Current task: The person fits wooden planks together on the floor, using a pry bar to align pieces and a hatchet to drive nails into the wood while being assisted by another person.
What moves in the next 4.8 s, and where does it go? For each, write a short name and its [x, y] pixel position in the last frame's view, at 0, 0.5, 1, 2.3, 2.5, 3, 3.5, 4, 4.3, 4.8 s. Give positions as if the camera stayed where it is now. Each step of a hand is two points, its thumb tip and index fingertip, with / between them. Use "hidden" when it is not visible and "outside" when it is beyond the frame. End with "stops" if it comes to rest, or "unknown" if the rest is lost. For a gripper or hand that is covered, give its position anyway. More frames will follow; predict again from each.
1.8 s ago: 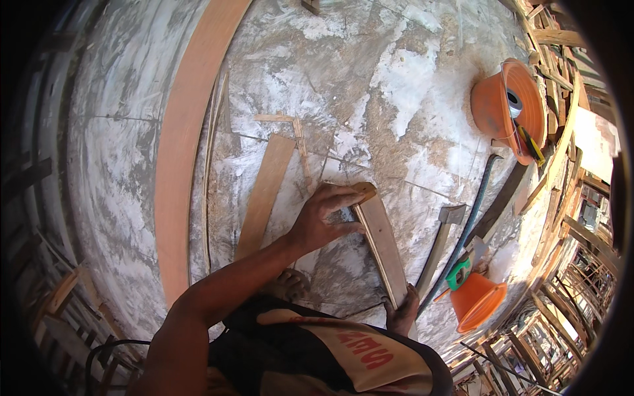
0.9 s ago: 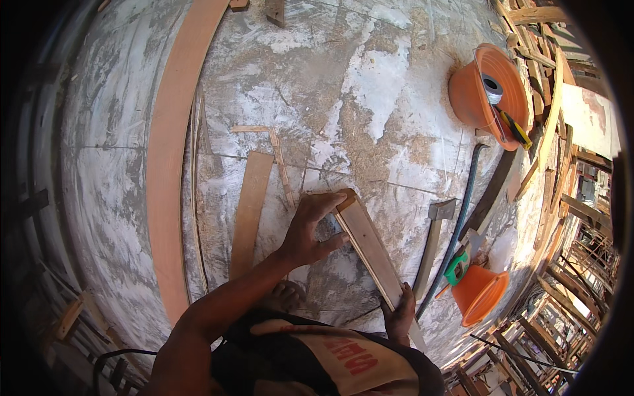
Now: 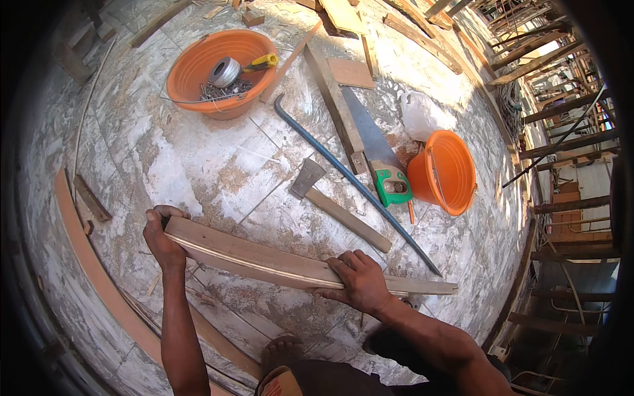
wide plywood board with timber battens: [260, 259] [188, 141] [233, 125] [221, 220] [223, 231] [223, 234] [234, 239] [220, 241] [229, 240] [231, 248]
left hand: [145, 209]/[177, 215] [117, 123]/[108, 115] [228, 176]/[202, 154] [225, 321]/[188, 287] [229, 321]/[195, 289] [227, 320]/[196, 286] [237, 317]/[207, 291] [237, 321]/[204, 293] [238, 319]/[206, 294] [243, 324]/[210, 300]
right hand: [322, 294]/[330, 260] [271, 247]/[301, 200] [246, 192]/[272, 180] [210, 287]/[229, 278] [215, 292]/[224, 282] [236, 232]/[255, 220] [262, 189]/[264, 190] [309, 164]/[313, 166] [353, 104]/[365, 102] [347, 86]/[370, 86]

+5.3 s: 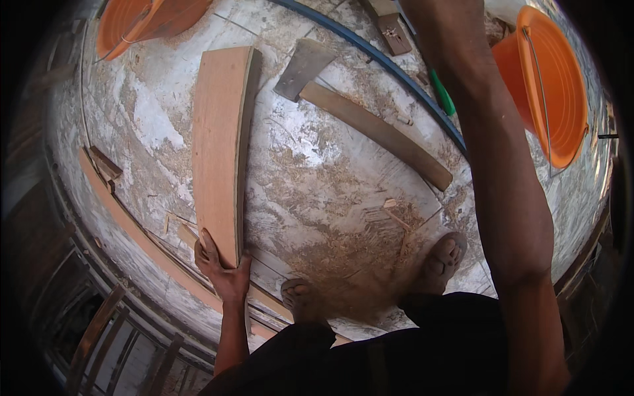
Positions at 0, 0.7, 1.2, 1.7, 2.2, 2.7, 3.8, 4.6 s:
wide plywood board with timber battens: [222, 158] [207, 163] [207, 165] [216, 169] [220, 186] [203, 189] [191, 163] [197, 153]
small square plywood piece: outside [272, 154] [273, 148] [294, 154] stops
narrow tan plywood strip: [267, 301] [267, 301] [267, 301] [267, 301] [267, 301] [270, 308] [240, 172] [230, 160]
left hand: [244, 257]/[203, 230] [242, 251]/[200, 231] [243, 252]/[200, 234] [247, 251]/[202, 229] [243, 258]/[201, 226] [219, 254]/[179, 216] [222, 255]/[178, 228] [229, 240]/[187, 218]
right hand: outside [297, 147]/[314, 122] [296, 134]/[308, 110] [273, 286]/[270, 275] [271, 306]/[261, 298] [264, 298]/[259, 297] [253, 176]/[237, 167] [251, 190]/[241, 176]

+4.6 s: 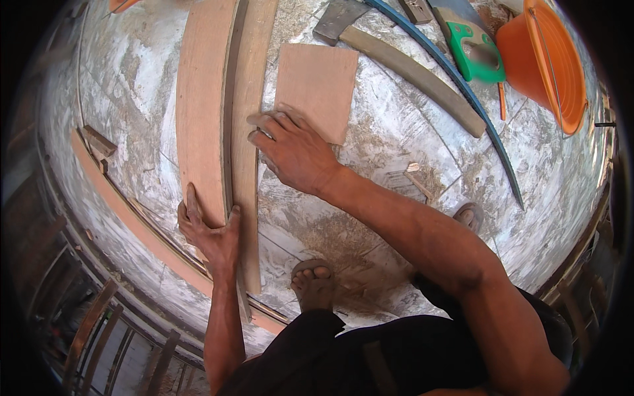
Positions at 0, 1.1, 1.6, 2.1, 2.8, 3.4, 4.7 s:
wide plywood board with timber battens: [205, 114] [213, 169] [219, 168] [234, 149] [213, 112] [233, 128] [216, 106]
narrow tan plywood strip: [248, 114] [249, 179] [252, 176] [269, 145] [259, 111] [270, 129] [259, 130]
left hand: [235, 213]/[190, 186] [245, 204]/[194, 181] [248, 205]/[197, 181] [265, 202]/[212, 180] [256, 212]/[206, 190] [267, 180]/[210, 157] [249, 183]/[199, 154]
right hand: [266, 152]/[256, 136] [216, 60]/outside [219, 58]/outside [231, 49]/outside [258, 15]/[272, 3] [300, 92]/[276, 67] [265, 99]/[262, 63]

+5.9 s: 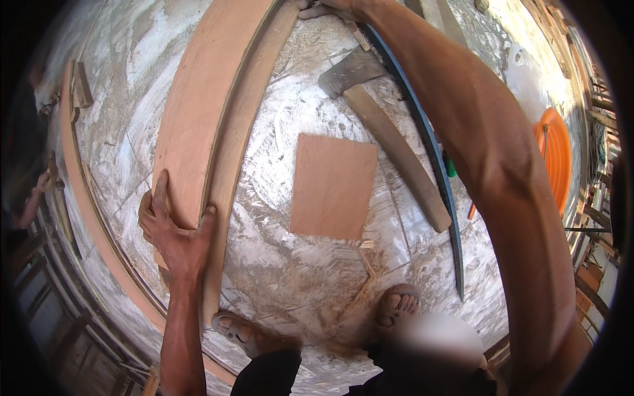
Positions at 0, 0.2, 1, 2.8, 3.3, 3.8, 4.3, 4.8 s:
wide plywood board with timber battens: [198, 104] [205, 100] [198, 102] [177, 178] [188, 178] [189, 182] [198, 117] [201, 120]
left hand: [205, 211]/[163, 171] [207, 209]/[164, 169] [202, 212]/[164, 169] [204, 302]/[178, 297] [212, 308]/[196, 302] [212, 252]/[158, 225] [212, 258]/[158, 233] [220, 266]/[162, 232]

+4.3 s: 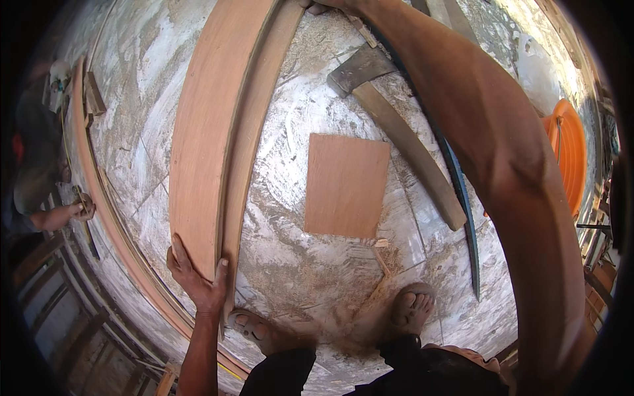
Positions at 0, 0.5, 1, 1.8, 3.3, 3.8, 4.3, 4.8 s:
wide plywood board with timber battens: [206, 124] [209, 126] [214, 106] [216, 101] [211, 163] [209, 226] [262, 123] [263, 118]
left hand: [226, 259]/[173, 237] [233, 267]/[176, 235] [230, 165]/[192, 127] [227, 167]/[193, 126] [236, 173]/[195, 132] [238, 166]/[169, 117] [232, 307]/[183, 297] [239, 271]/[164, 273]

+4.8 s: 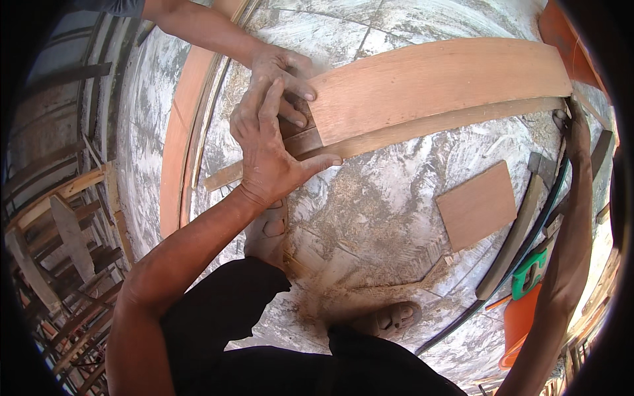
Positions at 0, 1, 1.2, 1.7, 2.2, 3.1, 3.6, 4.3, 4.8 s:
wide plywood board with timber battens: [436, 87] [440, 82] [477, 71] [490, 68] [489, 66] [423, 76] [378, 98] stops
left hand: [335, 161]/[278, 80] [385, 161]/[377, 84] [445, 110]/[461, 35] [440, 100]/[466, 36] [437, 96]/[462, 34] [438, 93]/[473, 40] [465, 106]/[492, 40] [462, 98]/[489, 36] [462, 103]/[486, 35]
right hand: [572, 101]/[567, 92] [572, 99]/[564, 93] [569, 90]/[559, 83] [559, 82]/[550, 77] [558, 84]/[549, 77] [510, 117]/[502, 103] [250, 161]/[287, 164] [266, 135]/[314, 145] [270, 143]/[313, 145]

